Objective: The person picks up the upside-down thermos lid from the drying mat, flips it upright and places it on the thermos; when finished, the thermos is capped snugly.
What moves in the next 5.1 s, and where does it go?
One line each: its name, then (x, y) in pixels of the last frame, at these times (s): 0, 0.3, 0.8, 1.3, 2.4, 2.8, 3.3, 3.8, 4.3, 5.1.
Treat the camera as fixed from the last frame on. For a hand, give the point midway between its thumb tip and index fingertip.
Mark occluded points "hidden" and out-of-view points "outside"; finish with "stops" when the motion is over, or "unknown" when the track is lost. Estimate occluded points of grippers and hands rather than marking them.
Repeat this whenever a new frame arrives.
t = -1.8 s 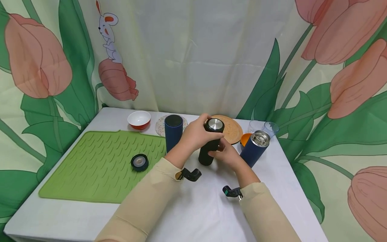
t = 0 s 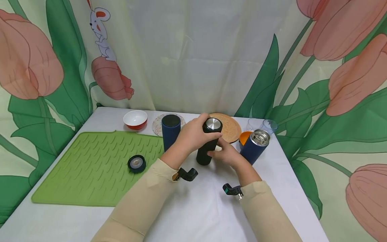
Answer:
blue thermos lid with steel top: (137, 163) (137, 163) (137, 163) (137, 163) (178, 178) (193, 181) (194, 176) (191, 166) (196, 168) (196, 170)
left hand: (218, 128) (218, 128) (204, 136) (131, 153) (180, 182) (195, 188) (194, 171) (196, 169) (200, 171) (201, 173)
right hand: (210, 145) (210, 143) (209, 144) (217, 166) (197, 182) (195, 184) (199, 176) (198, 172) (199, 170) (264, 152)

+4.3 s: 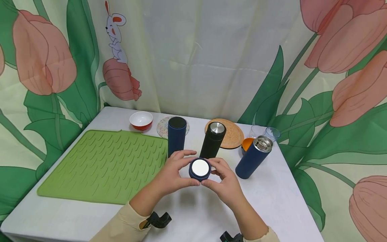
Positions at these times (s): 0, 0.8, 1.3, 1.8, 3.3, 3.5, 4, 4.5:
blue thermos lid with steel top: (200, 169) (200, 171) (212, 172) (256, 146) (256, 138) (257, 138) (260, 141) (259, 142)
left hand: (203, 172) (204, 174) (217, 176) (258, 148) (258, 138) (259, 137) (264, 142) (260, 144)
right hand: (203, 171) (266, 158) (249, 160) (249, 156) (247, 156) (246, 155) (249, 157) (250, 159)

